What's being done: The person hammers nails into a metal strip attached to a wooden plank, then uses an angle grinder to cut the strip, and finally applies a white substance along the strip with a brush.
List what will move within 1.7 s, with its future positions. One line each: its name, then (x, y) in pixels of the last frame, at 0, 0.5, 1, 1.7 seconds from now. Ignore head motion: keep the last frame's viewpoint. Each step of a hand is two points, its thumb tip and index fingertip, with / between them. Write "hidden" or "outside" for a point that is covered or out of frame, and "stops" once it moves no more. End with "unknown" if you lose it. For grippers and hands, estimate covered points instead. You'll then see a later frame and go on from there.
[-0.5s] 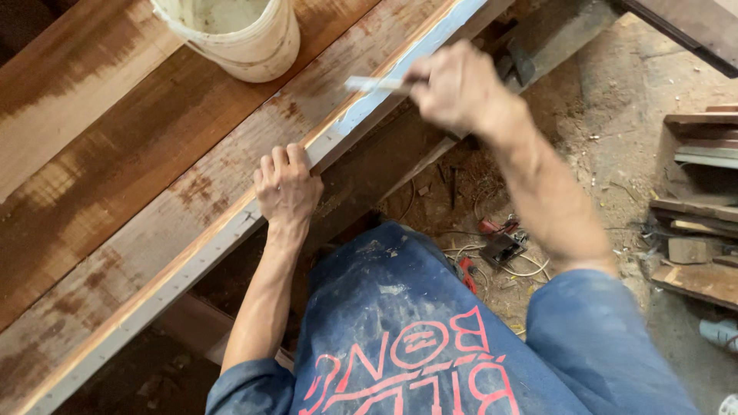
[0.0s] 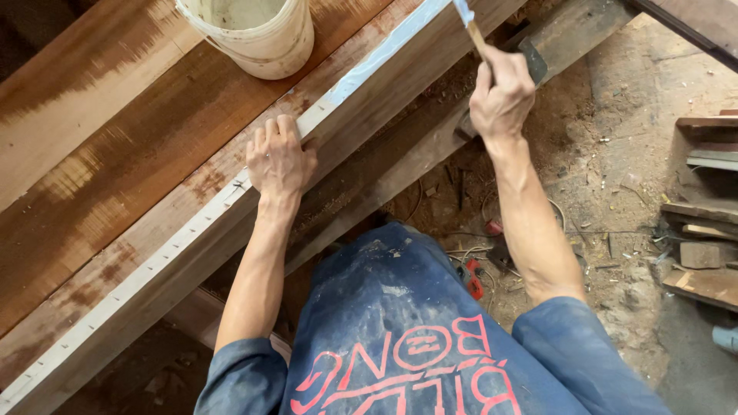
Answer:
small wooden-handled brush: (479, 41) (332, 125) (469, 44) (434, 40)
long wooden plank with metal strip: (314, 120) (302, 126) (300, 127) (376, 67)
left hand: (309, 143)/(286, 128) (303, 150)/(275, 135) (311, 145)/(266, 148) (387, 85)/(345, 82)
right hand: (484, 61)/(480, 47) (357, 138)/(350, 128) (474, 65)/(475, 53) (461, 53)/(456, 37)

